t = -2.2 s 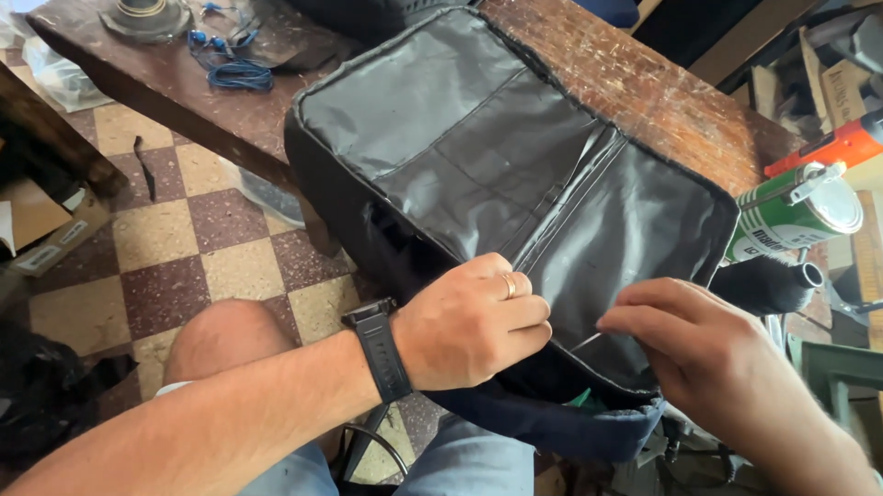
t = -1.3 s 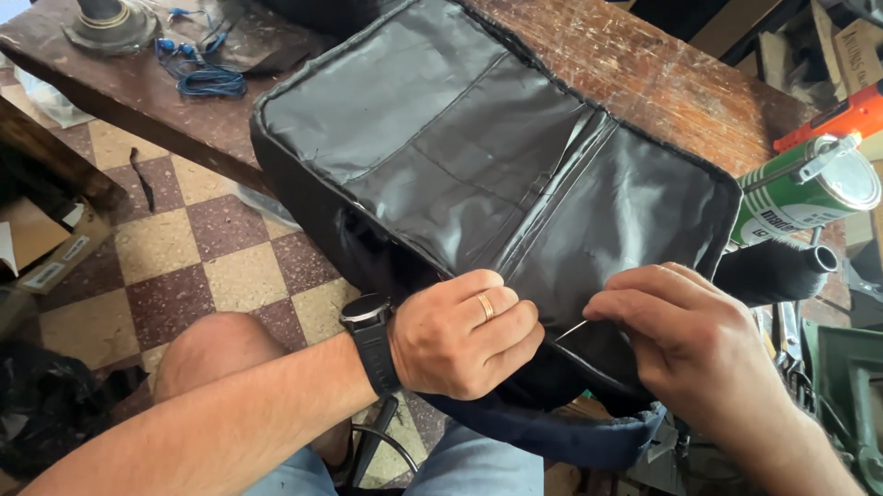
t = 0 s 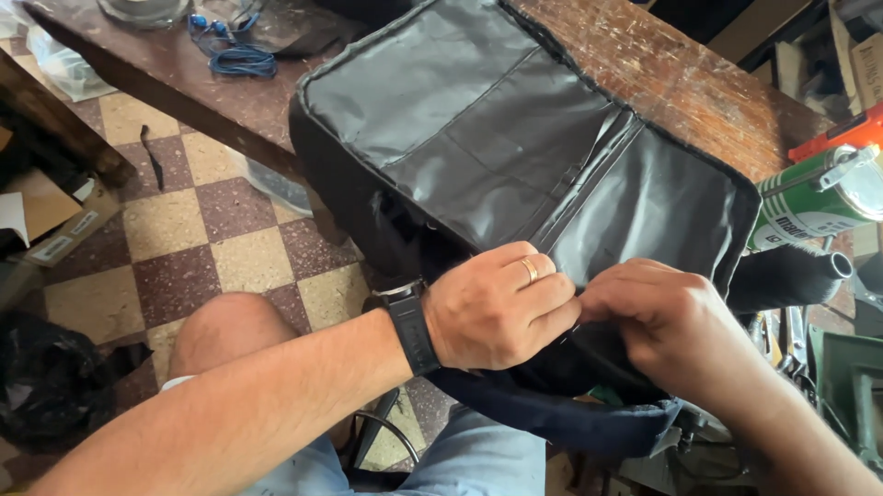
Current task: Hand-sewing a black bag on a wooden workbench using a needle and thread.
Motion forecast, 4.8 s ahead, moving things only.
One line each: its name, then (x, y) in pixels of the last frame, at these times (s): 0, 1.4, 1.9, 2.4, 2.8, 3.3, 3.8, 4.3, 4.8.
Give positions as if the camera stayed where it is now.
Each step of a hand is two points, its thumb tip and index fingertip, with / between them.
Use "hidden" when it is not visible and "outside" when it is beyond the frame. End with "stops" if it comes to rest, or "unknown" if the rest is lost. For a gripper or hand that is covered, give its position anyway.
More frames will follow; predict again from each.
black bag with grey lining and navy trim: (521, 218) (512, 218) (507, 218) (499, 227) (491, 211) (505, 214) (513, 212) (515, 214) (515, 219)
sewing needle with thread: (573, 331) (536, 407) hidden hidden hidden hidden hidden hidden hidden
left hand: (573, 296)/(558, 307) (560, 282)/(539, 304) (571, 294)/(547, 287) (528, 296)/(522, 278) (491, 226)/(494, 248) (552, 280)/(535, 283) (524, 276)/(529, 293) (511, 286)/(526, 284) (547, 278)/(534, 309)
right hand: (636, 317)/(589, 320) (503, 495)/(491, 493) unknown

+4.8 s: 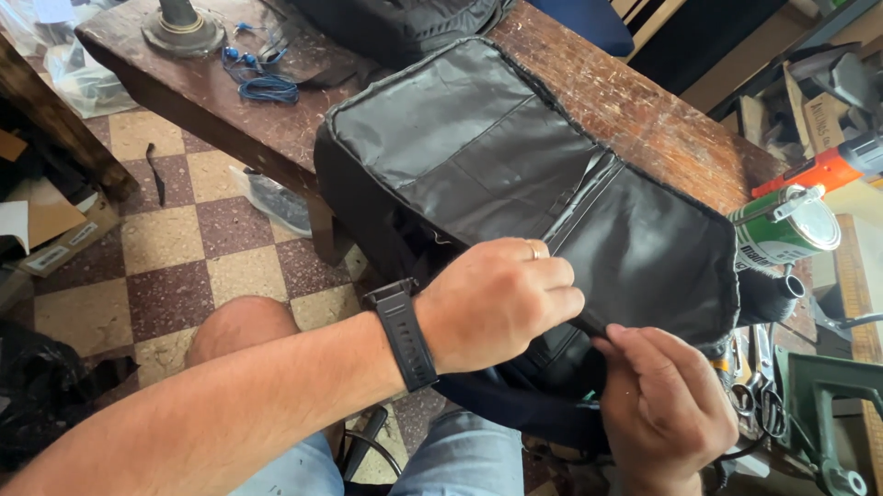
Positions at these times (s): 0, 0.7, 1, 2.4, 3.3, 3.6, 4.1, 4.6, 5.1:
sewing needle with thread: hidden hidden hidden (588, 332) (589, 331) (587, 333) (591, 307) (581, 320) (593, 304)
left hand: (553, 289)/(542, 315) (554, 298)/(555, 307) (560, 296)/(553, 307) (562, 319)/(559, 308) (569, 298)/(560, 315) (566, 306)/(556, 317) (570, 306)/(553, 324) (569, 300)/(557, 319) (574, 297)/(566, 306)
right hand: (611, 324)/(618, 332) (626, 306)/(636, 311) (690, 407)/(693, 387) (586, 361)/(567, 353) (591, 353)/(571, 344) (580, 369)/(563, 359) (632, 368)/(630, 340) (593, 307)/(604, 331) (603, 277)/(590, 251)

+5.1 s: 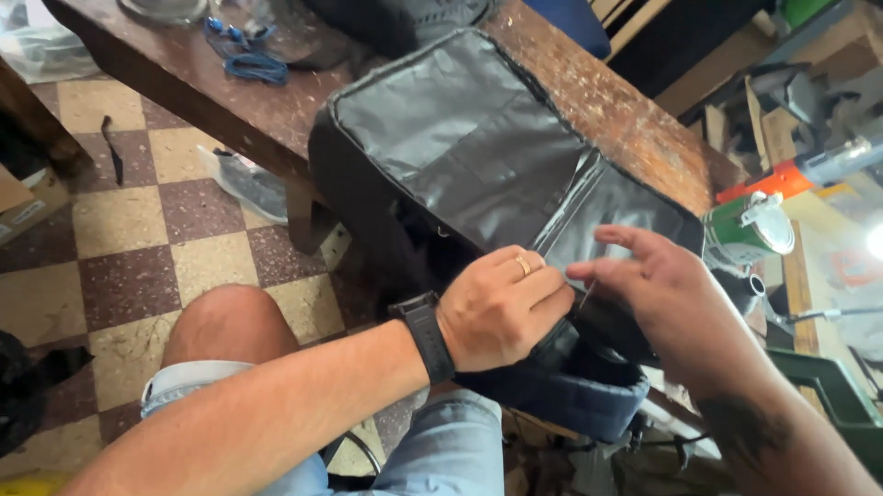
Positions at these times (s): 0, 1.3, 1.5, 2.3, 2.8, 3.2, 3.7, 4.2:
sewing needle with thread: (586, 295) hidden hidden (574, 306) (571, 305) (568, 303) (565, 300) (555, 307)
left hand: (569, 288)/(558, 297) (547, 284)/(533, 307) (552, 290)/(535, 310) (538, 285)/(537, 302) (542, 288)/(544, 301) (541, 283)/(539, 295) (543, 284)/(543, 297) (543, 283)/(535, 301)

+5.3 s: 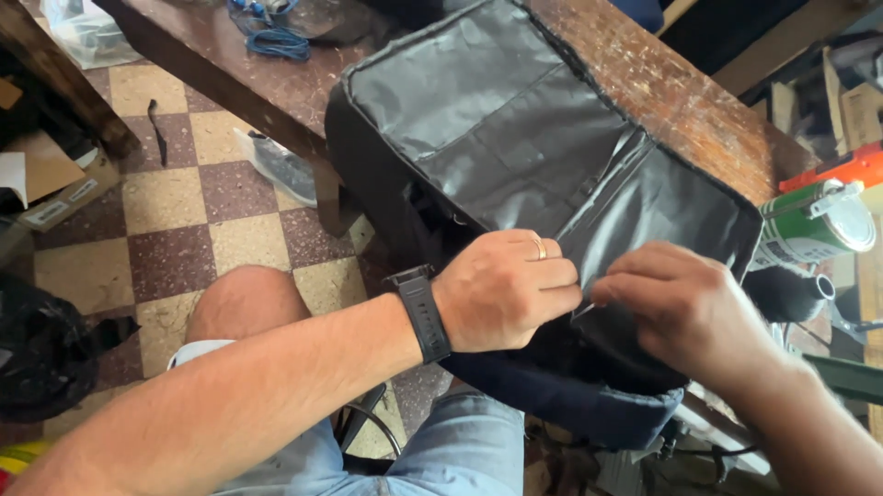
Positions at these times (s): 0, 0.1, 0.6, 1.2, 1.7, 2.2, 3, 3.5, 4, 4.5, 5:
sewing needle with thread: (584, 311) (585, 305) (600, 298) (596, 303) (591, 306) (595, 305) (589, 308) (591, 299) (594, 283) (582, 307) (594, 302)
left hand: (566, 278)/(556, 298) (567, 277)/(556, 299) (562, 275)/(577, 296) (563, 276)/(561, 302) (566, 275)/(552, 300) (562, 273)/(556, 297) (564, 276)/(559, 296) (561, 286)/(548, 303) (569, 282)/(571, 298) (564, 279)/(558, 298) (565, 280)/(560, 299)
right hand: (661, 303)/(598, 294) (658, 304)/(596, 299) (653, 276)/(628, 279) (668, 294)/(628, 299) (643, 292)/(613, 301) (674, 311)/(616, 296) (641, 310)/(599, 305) (637, 283)/(613, 283) (657, 263)/(604, 272) (647, 299)/(592, 298) (640, 289)/(611, 295)

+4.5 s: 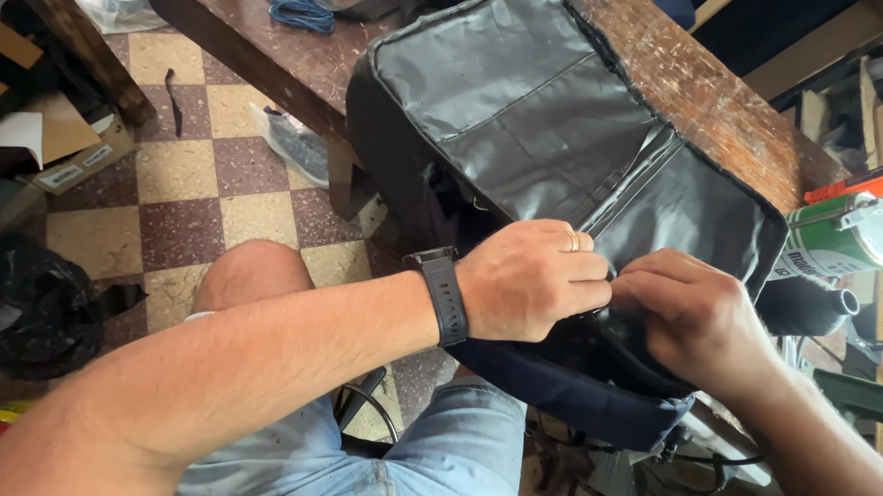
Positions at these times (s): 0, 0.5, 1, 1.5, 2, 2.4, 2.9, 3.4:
sewing needle with thread: (600, 309) (613, 303) (595, 307) (587, 311) (599, 304) (591, 310) (596, 307) (573, 323)
right hand: (668, 305)/(612, 299) (663, 293)/(632, 298) (673, 279)/(634, 279) (678, 304)/(620, 294) (674, 291)/(633, 294) (676, 313)/(622, 307) (661, 276)/(636, 282) (629, 291)/(616, 302)

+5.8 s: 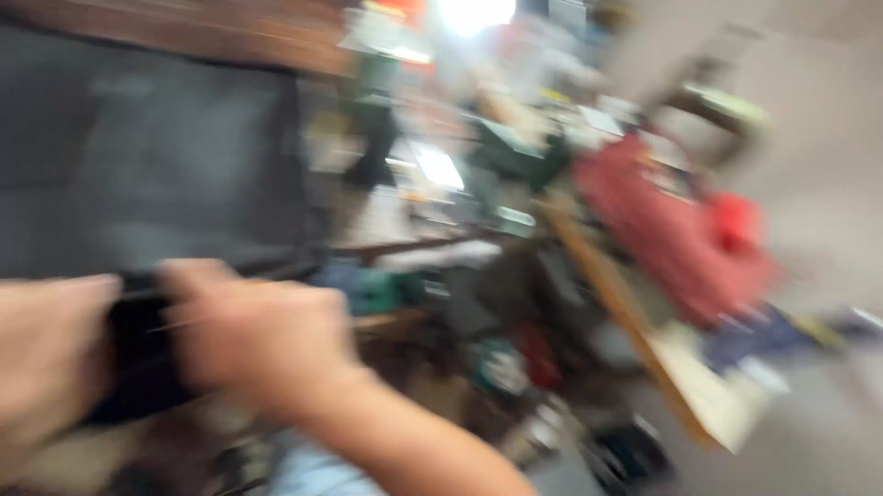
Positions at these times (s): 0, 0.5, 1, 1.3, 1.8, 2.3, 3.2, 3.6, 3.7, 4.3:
black bag with grey lining and navy trim: (152, 207) (117, 166) (68, 174) (74, 167) (93, 166) (93, 159) (92, 159) (101, 164) (99, 163) (84, 163)
left hand: (150, 334)/(176, 347) outside outside/(36, 172) (72, 147)/(97, 152) (150, 165)/(126, 180) (104, 140)/(132, 169) (95, 130)/(140, 155) (135, 148)/(139, 171) (134, 149)/(138, 174) (157, 180)/(131, 210)
right hand: (189, 307)/(184, 283) (281, 172)/(276, 161) (271, 150)/(272, 145) (261, 140)/(261, 136) (251, 134)/(248, 128) (250, 132)/(249, 125) (241, 137)/(242, 132) stops

